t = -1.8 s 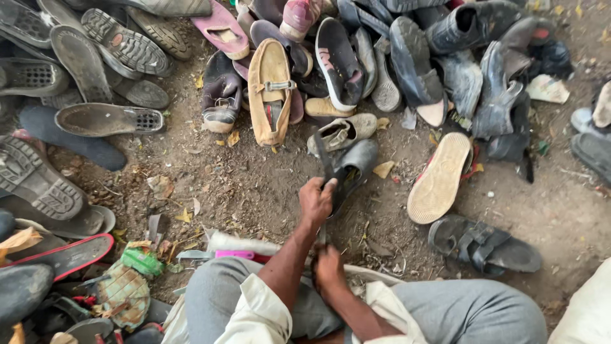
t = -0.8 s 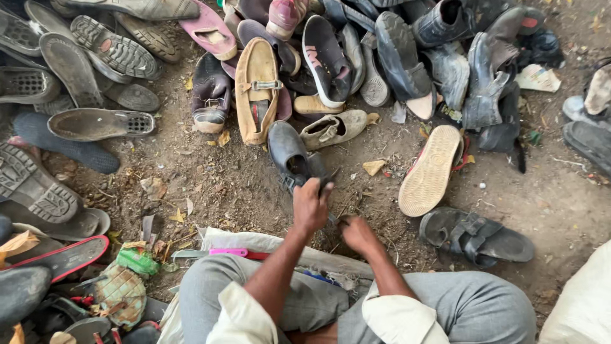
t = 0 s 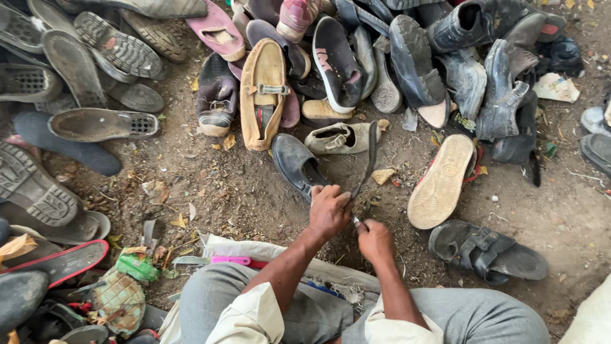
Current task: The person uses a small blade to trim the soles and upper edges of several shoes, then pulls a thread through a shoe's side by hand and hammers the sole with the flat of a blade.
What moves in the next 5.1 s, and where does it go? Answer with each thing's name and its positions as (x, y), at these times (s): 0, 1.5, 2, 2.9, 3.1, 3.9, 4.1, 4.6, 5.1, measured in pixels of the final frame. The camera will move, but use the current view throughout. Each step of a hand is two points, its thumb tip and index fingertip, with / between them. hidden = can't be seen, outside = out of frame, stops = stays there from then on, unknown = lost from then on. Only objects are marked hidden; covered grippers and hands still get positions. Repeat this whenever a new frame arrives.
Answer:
small knife with red handle: (357, 222) (338, 231) (330, 224) (333, 217) (342, 208) (333, 211) (331, 212) stops
black strap shoe with honeycomb sole: (304, 172) (296, 174) (299, 174) (301, 181) (300, 200) stops
left hand: (354, 203)/(347, 202) (348, 191)/(342, 185) (338, 180)/(335, 177) (327, 205)/(319, 202) (336, 202)/(328, 198) (333, 188)/(323, 190) stops
right hand: (356, 224)/(360, 230) (338, 233)/(339, 239) (329, 234)/(329, 237) (333, 223)/(334, 229) (341, 214)/(343, 218) (331, 220)/(334, 226) (329, 218)/(332, 224) stops

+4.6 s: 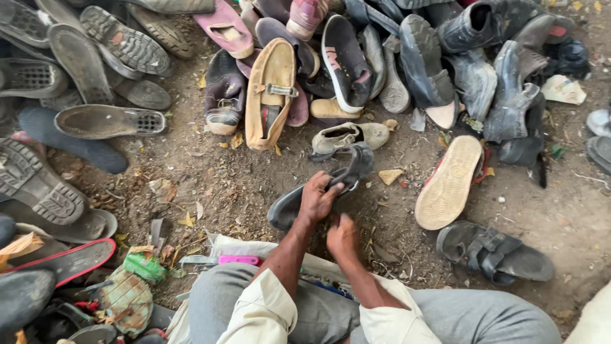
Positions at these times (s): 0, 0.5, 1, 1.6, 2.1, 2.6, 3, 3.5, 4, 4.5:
small knife with red handle: (336, 214) (338, 213) (331, 219) (322, 227) (340, 214) (334, 235) (329, 243) (323, 253) (321, 256) (322, 249)
black strap shoe with honeycomb sole: (307, 198) (308, 199) (308, 201) (318, 196) (331, 183) (330, 183) (330, 180) (334, 191) (332, 188) (336, 193)
left hand: (341, 187)/(332, 188) (340, 187)/(331, 188) (338, 184)/(331, 188) (329, 209)/(326, 192) (340, 207)/(335, 203) (340, 197)/(335, 193) (340, 195)/(335, 192) (333, 188)/(327, 192) (328, 183)/(327, 192) (334, 187)/(324, 184)
right hand: (333, 219)/(335, 223) (335, 216)/(337, 220) (330, 227)/(329, 227) (321, 233)/(325, 237) (337, 216)/(339, 220) (338, 238)/(342, 246) (332, 242)/(333, 248) (324, 253)/(326, 259) (322, 263)/(317, 267) (320, 258)/(316, 264)

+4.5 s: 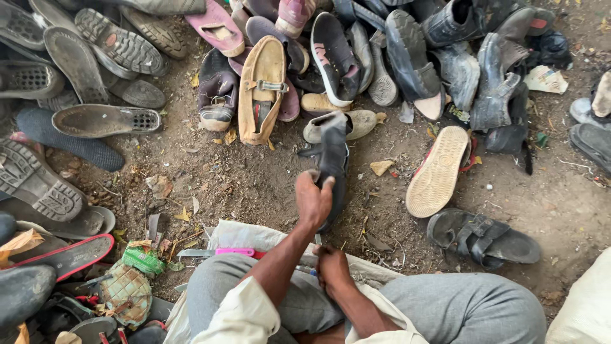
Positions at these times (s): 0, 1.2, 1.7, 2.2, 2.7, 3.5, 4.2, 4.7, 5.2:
small knife with red handle: (318, 241) (341, 235) (336, 200) (333, 216) (335, 207) (328, 211) (329, 205) (330, 194) (320, 201)
black strap shoe with honeycomb sole: (329, 184) (287, 205) (283, 202) (283, 202) (286, 201) (287, 203) (297, 199) (307, 195) (309, 185)
black leather shoe upper: hidden (320, 169) (303, 151) (303, 154) (305, 151) (306, 150) (302, 148) (284, 149) (281, 150)
left hand: (327, 178)/(317, 176) (321, 219)/(317, 212) (320, 180)/(311, 184) (319, 175)/(309, 183) (311, 165)/(305, 175) (307, 162)/(304, 173) (290, 157)/(294, 166) (323, 158)/(310, 156) (319, 155)/(309, 156)
right hand: (317, 249)/(313, 255) (347, 238)/(350, 242) (337, 200)/(344, 208) (338, 225)/(342, 233) (339, 218)/(340, 226) (329, 220)/(332, 225) (333, 217)/(333, 220) (333, 200)/(333, 205) (320, 206)/(321, 211)

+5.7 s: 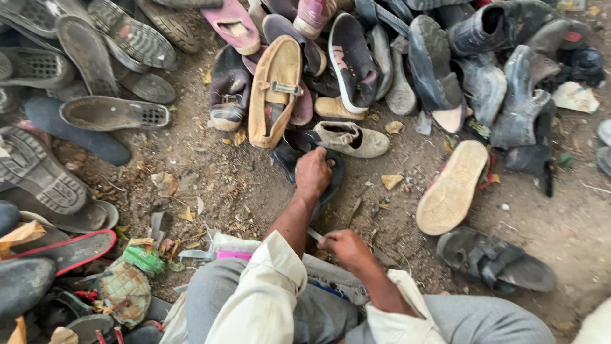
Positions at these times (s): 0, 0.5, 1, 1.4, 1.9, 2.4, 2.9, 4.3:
small knife with red handle: (317, 237) (396, 232) (344, 197) (340, 184) (331, 180) (362, 173) (388, 194) hidden
black strap shoe with honeycomb sole: (319, 191) (309, 207) (309, 207) (306, 190) (311, 193) (306, 197) (319, 189) hidden
black leather shoe upper: (295, 153) (255, 166) hidden hidden hidden hidden hidden hidden
dark insole: hidden (309, 207) (309, 207) (309, 187) (311, 177) (61, 221) hidden hidden
black Mary Jane shoe: (400, 86) (400, 86) (400, 86) (400, 86) (400, 86) (400, 86) (400, 86) (420, 74)
dusty black leather loafer: (434, 63) (434, 63) (434, 63) (434, 63) (434, 63) (434, 63) (434, 63) (460, 51)
left hand: (334, 164)/(322, 162) (209, 188)/(213, 174) (222, 235)/(212, 221) (316, 210)/(302, 185) (316, 194)/(307, 191) (136, 190)/(138, 187) (324, 222)/(304, 188) (410, 92)/(393, 85)
right hand: (324, 236)/(323, 241) (407, 252)/(406, 253) (354, 207)/(353, 208) (348, 196)/(343, 199) (343, 196)/(336, 191) (365, 189)/(360, 184) (399, 217)/(394, 214) (351, 251)/(345, 249)

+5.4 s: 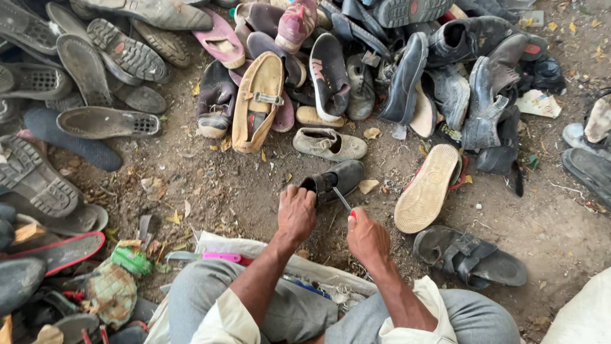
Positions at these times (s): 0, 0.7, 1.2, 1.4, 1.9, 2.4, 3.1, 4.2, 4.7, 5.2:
small knife with red handle: (344, 202) (353, 195) (348, 194) (352, 203) (341, 195) (340, 194) (331, 194) (343, 217) (337, 219) (332, 218)
left hand: (309, 203)/(310, 199) (330, 187)/(328, 180) (320, 160)/(320, 158) (348, 180)/(350, 176) (275, 132)/(277, 133) (194, 207)/(195, 203) (327, 204)/(324, 192) (330, 204)/(328, 202) stops
right hand: (351, 215)/(353, 215) (355, 207)/(357, 206) (356, 210)/(356, 212) (356, 213)/(354, 215) (354, 211)/(351, 215) (346, 210)/(348, 211) (338, 205)/(342, 208) (347, 225)/(349, 231) (342, 229)/(336, 233) (336, 226)/(330, 232)

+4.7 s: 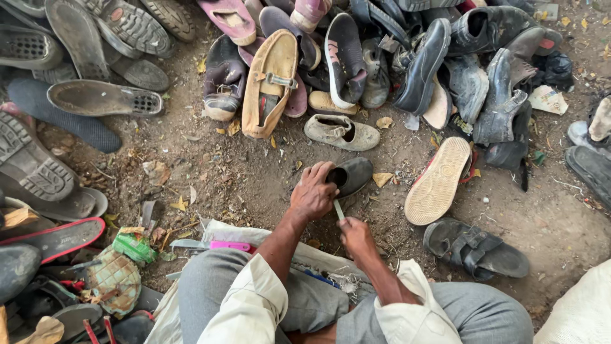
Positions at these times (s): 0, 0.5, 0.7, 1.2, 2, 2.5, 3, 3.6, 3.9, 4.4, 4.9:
small knife with red handle: (339, 211) (335, 211) (335, 207) (327, 226) (319, 220) (318, 219) (317, 220) (356, 218) (362, 206) hidden hidden
black Mary Jane shoe: (335, 183) (334, 182) (334, 179) (331, 177) (330, 175) (329, 175) (326, 175) (362, 167) (365, 162) (365, 160) (343, 178)
left hand: (338, 194)/(332, 194) (337, 195)/(333, 191) (336, 192)/(333, 189) (332, 184)/(329, 182) (329, 179)/(326, 177) (322, 187)/(311, 173) (309, 204)/(306, 201) (362, 207)/(360, 203) (370, 198)/(368, 193) (372, 191)/(367, 187) (364, 215)/(359, 213)
right hand: (345, 221)/(338, 226) (339, 219)/(332, 224) (337, 218)/(333, 225) (329, 233)/(329, 238) (320, 230)/(313, 233) (319, 224)/(314, 228) (317, 223)/(313, 228) (355, 227)/(351, 227) (357, 212)/(356, 211) (347, 226)/(344, 222) (332, 235)/(335, 229)

